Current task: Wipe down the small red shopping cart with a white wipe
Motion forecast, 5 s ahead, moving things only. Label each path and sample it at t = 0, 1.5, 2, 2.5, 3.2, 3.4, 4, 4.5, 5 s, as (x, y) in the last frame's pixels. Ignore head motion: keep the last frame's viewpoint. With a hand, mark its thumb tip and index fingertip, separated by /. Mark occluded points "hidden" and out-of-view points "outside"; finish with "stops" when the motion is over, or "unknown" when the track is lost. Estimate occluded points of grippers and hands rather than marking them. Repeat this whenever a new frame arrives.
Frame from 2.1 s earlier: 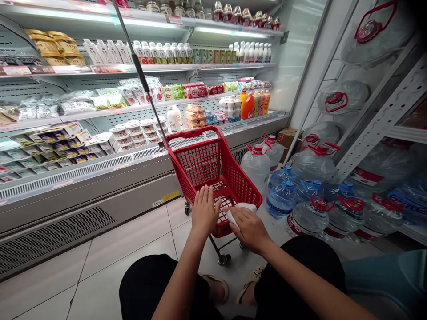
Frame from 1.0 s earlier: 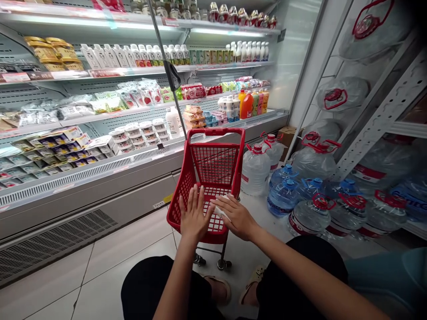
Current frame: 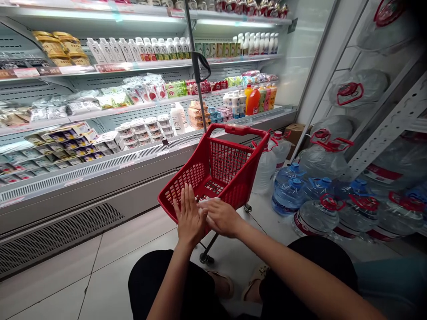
small red shopping cart: (217, 180) (232, 179) (230, 179) (229, 179) (232, 178) stops
white wipe: (205, 205) (230, 190) (250, 173) (292, 154) (286, 155) (241, 179) (266, 165) (230, 184) (240, 186)
left hand: (208, 206)/(193, 187) (221, 199)/(214, 180) (229, 192)/(222, 174) (241, 195)/(234, 176) (225, 202)/(221, 183) (228, 204)/(223, 184) (235, 210)/(228, 187) (210, 202)/(205, 181) (233, 213)/(221, 190)
right hand: (206, 217)/(197, 206) (234, 195)/(224, 183) (250, 187)/(243, 173) (289, 166)/(287, 151) (283, 170)/(278, 153) (246, 195)/(237, 177) (264, 181)/(259, 164) (235, 193)/(224, 178) (237, 195)/(231, 185)

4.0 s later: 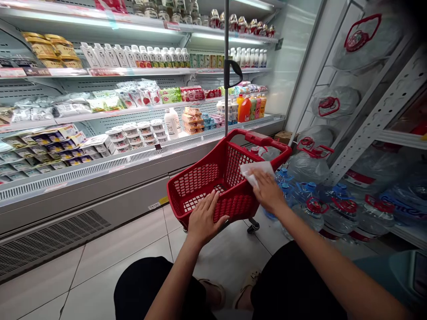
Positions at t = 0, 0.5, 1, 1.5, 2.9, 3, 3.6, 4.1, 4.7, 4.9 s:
white wipe: (256, 171) (222, 189) (232, 191) (242, 176) (238, 216) (242, 217) (247, 207) (273, 205) (247, 201) (256, 201)
left hand: (226, 215)/(220, 192) (203, 207)/(198, 187) (224, 218)/(213, 195) (204, 208)/(199, 189) (227, 212)/(223, 192) (233, 216)/(227, 194) (231, 201)/(226, 185) (234, 214)/(237, 195) (227, 206)/(228, 187) (208, 194)/(209, 179)
right hand: (254, 186)/(249, 170) (227, 198)/(217, 184) (229, 200)/(223, 190) (242, 180)/(235, 170) (222, 229)/(217, 210) (226, 229)/(220, 210) (242, 216)/(237, 198) (273, 215)/(266, 199) (231, 207)/(227, 189) (246, 207)/(239, 191)

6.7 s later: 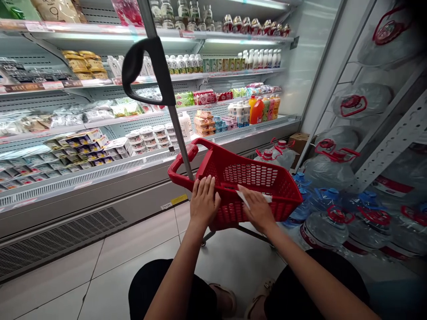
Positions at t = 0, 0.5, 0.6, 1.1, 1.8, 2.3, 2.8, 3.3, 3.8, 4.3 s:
small red shopping cart: (234, 185) (233, 182) (232, 182) (225, 186) (223, 187) (223, 181) (225, 183) stops
white wipe: (254, 198) (281, 203) (267, 202) (273, 219) (275, 199) (236, 212) (275, 213) (269, 215) (273, 207) (278, 215)
left hand: (217, 193)/(216, 178) (226, 194)/(226, 182) (229, 196)/(230, 183) (227, 193)/(217, 183) (230, 202)/(229, 190) (230, 196)/(230, 185) (234, 197)/(234, 185) (234, 198)/(235, 186) (236, 201)/(238, 188) (242, 204)/(240, 188)
right hand: (247, 204)/(241, 187) (266, 207)/(261, 190) (256, 207)/(250, 190) (279, 234)/(266, 216) (278, 216)/(270, 200) (235, 215)/(231, 195) (274, 234)/(268, 212) (265, 215)/(259, 208) (279, 209)/(271, 196) (272, 223)/(277, 205)

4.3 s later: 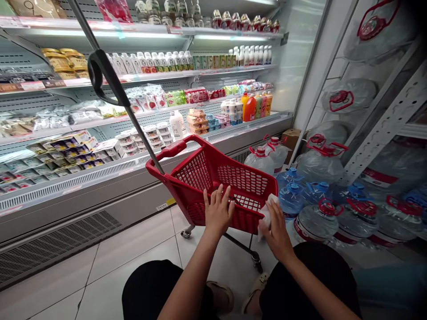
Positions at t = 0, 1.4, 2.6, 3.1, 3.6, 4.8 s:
small red shopping cart: (216, 184) (219, 179) (226, 184) (228, 183) (228, 182) (214, 187)
white wipe: (268, 212) (264, 193) (215, 191) (224, 192) (254, 191) (243, 233)
left hand: (233, 202)/(230, 187) (213, 189)/(209, 178) (200, 189)/(199, 168) (204, 189)/(205, 170) (216, 198)/(217, 180) (212, 197)/(211, 188)
right hand: (262, 220)/(267, 201) (255, 195)/(253, 181) (212, 194)/(205, 179) (220, 194)/(214, 179) (243, 191)/(238, 180) (243, 236)/(232, 220)

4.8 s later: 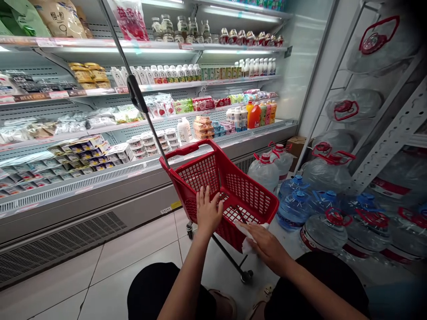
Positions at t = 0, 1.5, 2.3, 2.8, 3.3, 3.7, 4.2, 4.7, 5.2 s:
small red shopping cart: (220, 191) (222, 190) (222, 192) (216, 196) (213, 193) (219, 194) (225, 192) (225, 193) (228, 194)
white wipe: (249, 236) (244, 232) (239, 240) (234, 235) (224, 217) (221, 216) (224, 210) (272, 171) (250, 192)
left hand: (218, 200)/(217, 192) (219, 201)/(217, 190) (214, 211)/(212, 192) (228, 223)/(220, 202) (206, 212)/(198, 195) (218, 219)/(206, 198) (217, 217)/(211, 198) (203, 211)/(198, 193) (233, 216)/(228, 196)
right hand: (249, 240)/(238, 223) (242, 238)/(231, 225) (243, 243)/(229, 232) (232, 225)/(227, 222) (226, 216)/(220, 212) (224, 213)/(217, 205) (227, 208)/(219, 200) (274, 175)/(271, 164) (254, 194)/(244, 181)

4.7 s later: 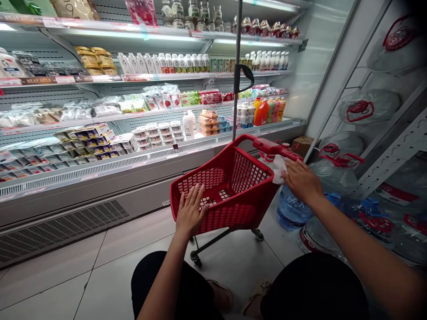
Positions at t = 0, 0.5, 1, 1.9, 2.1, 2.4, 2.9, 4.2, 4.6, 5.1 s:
white wipe: (280, 169) (255, 189) (293, 177) (299, 170) (271, 184) (247, 194) (284, 176) (242, 184) (228, 215) (240, 195)
left hand: (207, 205)/(203, 187) (237, 211)/(233, 192) (224, 206)/(222, 189) (246, 213)/(244, 192) (248, 213)/(244, 193) (248, 217)/(243, 195) (246, 218)/(242, 196) (217, 216)/(213, 196) (231, 229)/(221, 201) (214, 223)/(216, 197)
right hand: (281, 173)/(279, 162) (260, 191)/(250, 178) (295, 182)/(291, 168) (300, 173)/(296, 162) (269, 188)/(263, 176) (246, 199)/(237, 188) (285, 179)/(281, 167) (243, 184)/(238, 174) (222, 226)/(213, 214) (243, 195)/(236, 187)

